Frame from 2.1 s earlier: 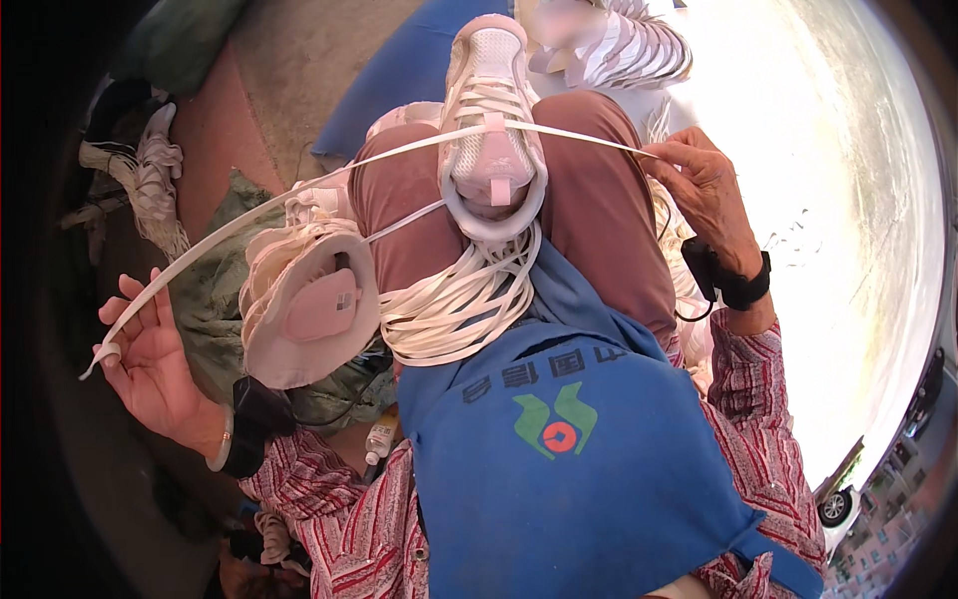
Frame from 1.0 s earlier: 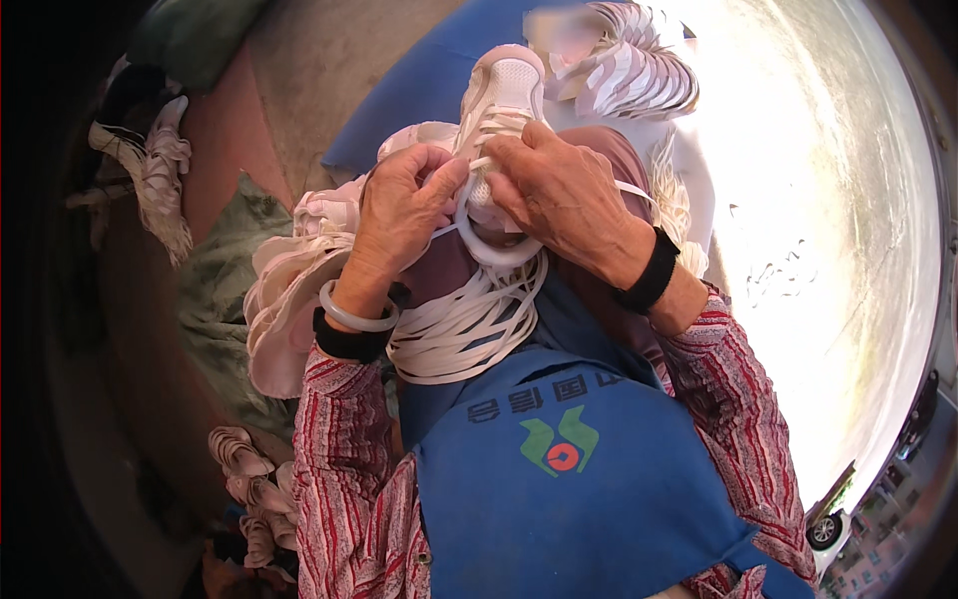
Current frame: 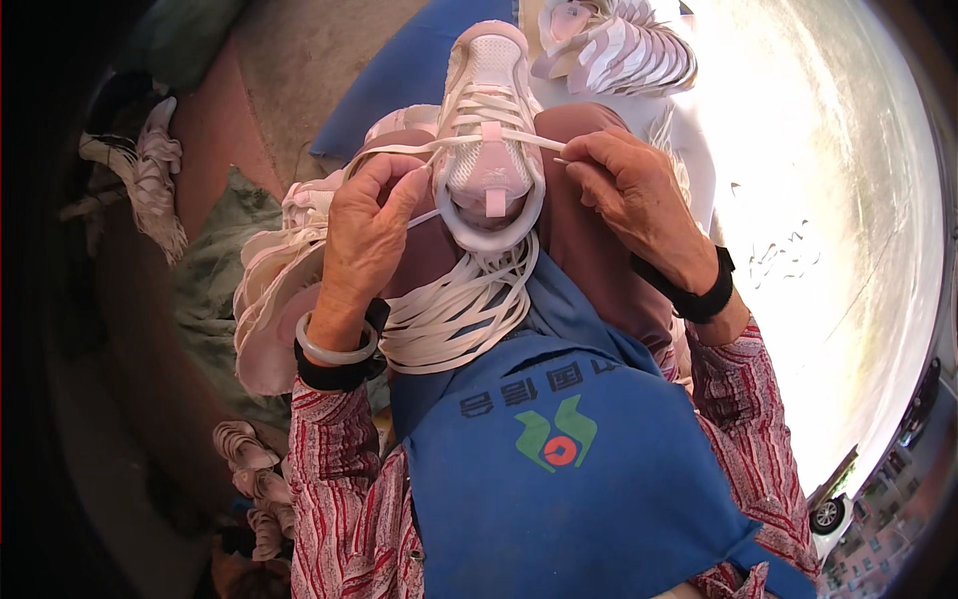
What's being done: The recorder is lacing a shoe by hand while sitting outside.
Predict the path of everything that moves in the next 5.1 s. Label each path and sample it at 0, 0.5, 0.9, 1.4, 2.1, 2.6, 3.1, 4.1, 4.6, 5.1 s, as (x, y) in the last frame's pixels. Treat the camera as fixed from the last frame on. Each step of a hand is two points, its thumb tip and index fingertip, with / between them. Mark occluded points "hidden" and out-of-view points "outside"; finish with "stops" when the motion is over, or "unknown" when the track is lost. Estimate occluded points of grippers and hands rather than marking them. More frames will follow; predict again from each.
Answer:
pink and white laced shoe upper: (489, 135) (489, 135) (489, 135) (493, 138) (498, 137) (496, 121) (482, 95) (496, 127) (493, 136) (493, 136)
flat white shoelace: (491, 135) (489, 141) (489, 138) (493, 133) (495, 123) (491, 106) (546, 129) (495, 139) (495, 148) (502, 154)
left hand: (422, 174)/(427, 169) (423, 155)/(432, 156) (427, 147)/(435, 153) (439, 137)/(437, 137) (454, 158)/(452, 125) (457, 150)/(448, 124) (444, 146)/(440, 132) (498, 170)/(535, 202) (581, 274)/(577, 292) (557, 270)/(557, 292)
right hand: (578, 168)/(573, 161) (552, 153)/(552, 150) (549, 158)/(551, 166) (550, 145)/(554, 147) (548, 155)/(546, 139) (519, 153)/(520, 142) (447, 157)/(458, 153) (503, 409)/(506, 393) (560, 207)/(532, 240) (566, 202)/(547, 220)

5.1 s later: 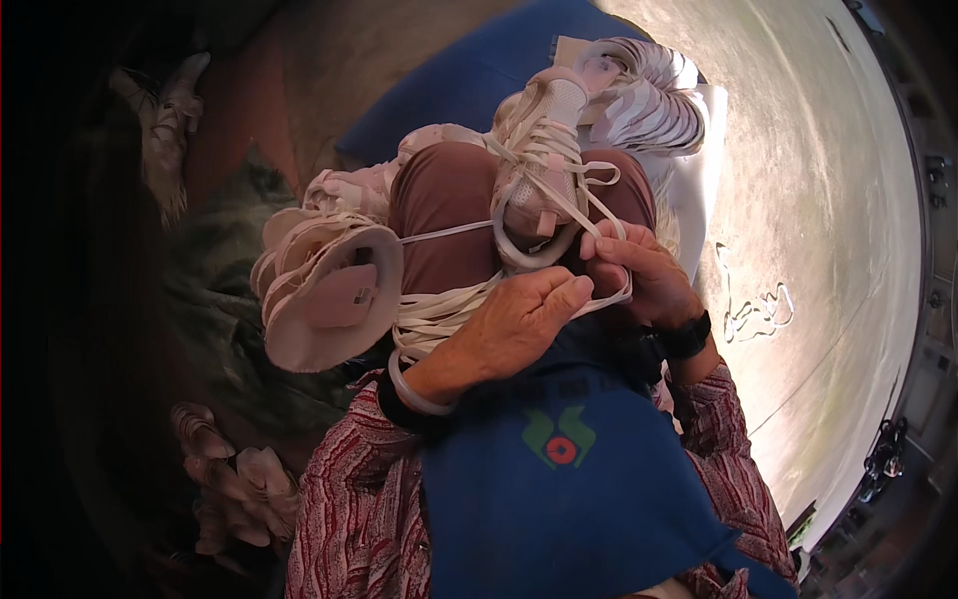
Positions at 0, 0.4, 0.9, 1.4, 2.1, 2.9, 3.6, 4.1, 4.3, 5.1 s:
flat white shoelace: (554, 183) (549, 178) (537, 173) (540, 186) (555, 178) (541, 179) (544, 178) (546, 169) stops
left hand: (587, 290)/(577, 312) (554, 286)/(554, 285) (545, 297)/(542, 288) (420, 213)/(414, 229) (338, 116)/(350, 165) (449, 199)/(448, 194) (470, 175)/(468, 176) (483, 162)/(479, 173) (488, 161)/(484, 171) (499, 171)/(490, 170)
right hand: (601, 234)/(582, 247) (591, 236)/(565, 248) (586, 228)/(561, 210) (651, 217)/(639, 209) (659, 222)/(644, 210) (644, 326)/(634, 312) (668, 242)/(649, 226) (619, 210)/(616, 200) (612, 197)/(611, 191) (601, 194)/(607, 201)

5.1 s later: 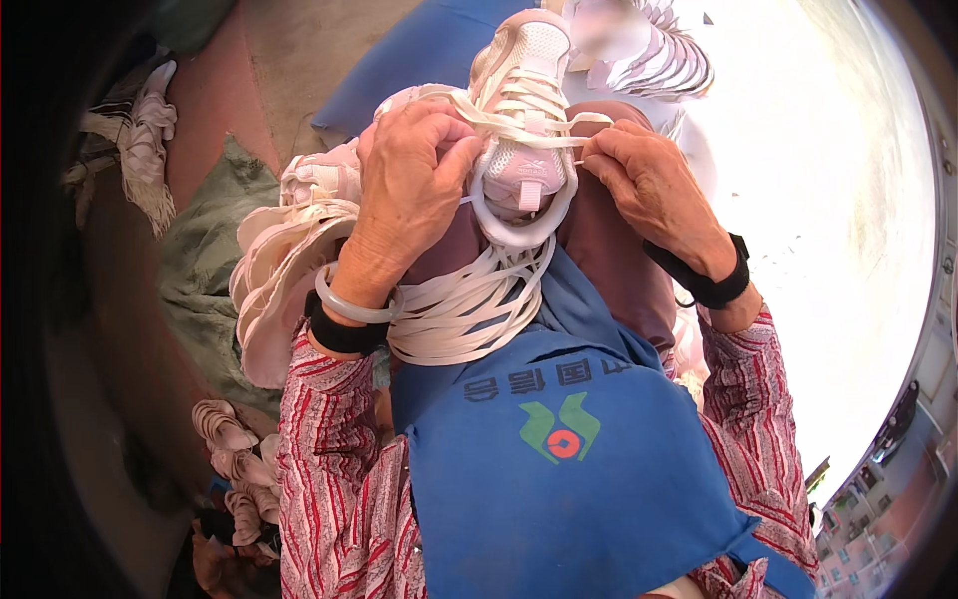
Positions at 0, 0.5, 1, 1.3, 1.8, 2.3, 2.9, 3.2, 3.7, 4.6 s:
pink and white laced shoe upper: (527, 129) (526, 127) (525, 121) (524, 125) (526, 111) (522, 145) (523, 124) (539, 124) (398, 272) (462, 154)
flat white shoelace: (527, 132) (527, 128) (527, 124) (526, 128) (519, 120) (516, 104) (521, 108) (521, 108) (521, 108) hidden
left hand: (472, 141)/(464, 140) (477, 162)/(466, 129) (471, 153)/(482, 135) (477, 156)/(489, 140) (534, 186)/(537, 174) (516, 56)/(511, 42) (541, 252)/(536, 217) (569, 251)/(551, 210) (389, 351)/(419, 305) (241, 372)/(211, 350)
right hand: (591, 157)/(600, 164) (581, 161)/(584, 154) (583, 168)/(584, 150) (572, 182)/(567, 165) (562, 175)/(571, 165) (539, 50)/(531, 58) (538, 54)/(551, 43) (606, 40)/(578, 44) (448, 228)/(417, 197) (341, 358)/(312, 340)

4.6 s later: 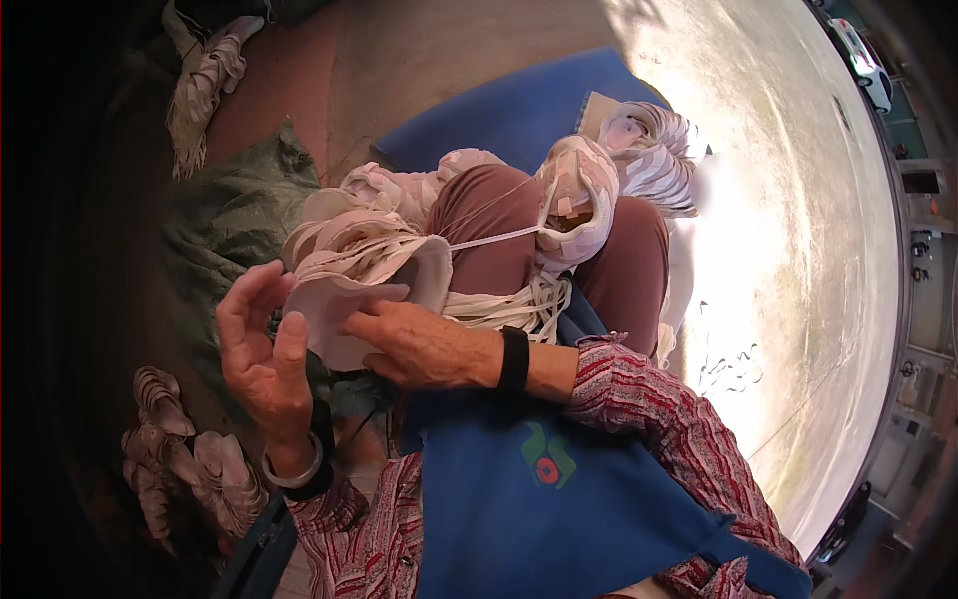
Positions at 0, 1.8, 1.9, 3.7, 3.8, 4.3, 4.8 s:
pink and white laced shoe upper: (576, 202) (597, 197) (594, 194) hidden hidden hidden hidden
pink and white unlaced shoe upper: (352, 310) (509, 196) (509, 193) (536, 213) (549, 211) (586, 202) (576, 199)
left hand: (299, 310)/(275, 275) (468, 201)/(478, 171) (467, 200)/(477, 171) (543, 133)/(544, 163) (559, 127)/(570, 162) (568, 107)/(584, 141) (542, 110)/(556, 141)
right hand: (377, 349)/(356, 322) (575, 226)/(583, 210) (566, 224)/(578, 207) (570, 277)/(597, 227) (577, 274)/(603, 226) (581, 279)/(634, 211) (588, 284)/(627, 217)

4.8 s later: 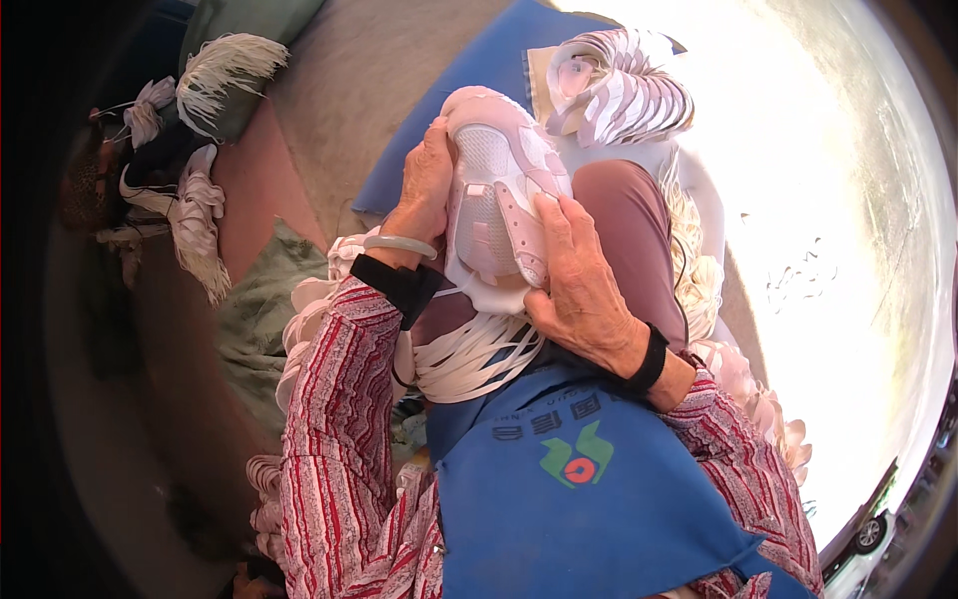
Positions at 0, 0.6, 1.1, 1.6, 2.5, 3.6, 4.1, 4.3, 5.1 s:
pink and white unlaced shoe upper: (500, 195) (513, 198) (511, 187) (525, 191) (512, 199) (502, 207) (506, 226) stops
flat white shoelace: hidden hidden hidden hidden hidden hidden hidden (520, 335) (538, 287)
left hand: (437, 119)/(475, 135) (483, 174)/(462, 138) (519, 254)/(501, 179) (529, 256)/(514, 198) (533, 277)/(534, 224) (508, 297)/(513, 254) (401, 316)/(400, 300) (409, 325)/(408, 311) (363, 383)/(391, 403)
right hand: (542, 283)/(548, 195) (565, 232)/(556, 171) (566, 202)/(543, 152) (563, 248)/(567, 193) (552, 257)/(548, 186) (549, 274)/(545, 202) (577, 336)/(569, 326) (542, 341)/(530, 327) (685, 215)/(680, 208)

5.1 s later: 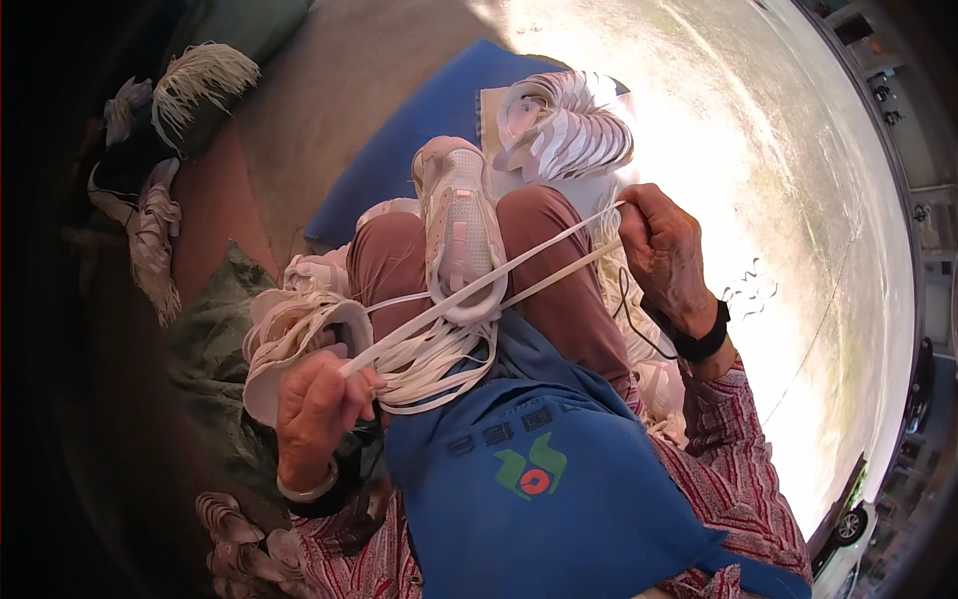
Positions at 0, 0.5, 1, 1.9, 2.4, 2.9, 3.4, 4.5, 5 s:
pink and white unlaced shoe upper: (463, 235) (463, 235) (463, 235) (470, 227) (468, 212) (471, 231) stops
flat white shoelace: (501, 271) (507, 202) (464, 334) (500, 346) (499, 339) stops
left hand: (329, 367)/(355, 394) (112, 410)/(108, 407) (168, 372)/(162, 344) (450, 281)/(442, 228) (472, 282)/(479, 236) (445, 196)/(439, 189) (460, 199)/(457, 192) stops
right hand: (629, 214)/(624, 207) (820, 125)/(795, 110) (490, 338)/(484, 322) (571, 237)/(565, 226) (563, 272)/(546, 257) (509, 194)/(508, 196) (492, 197)/(496, 190) stops

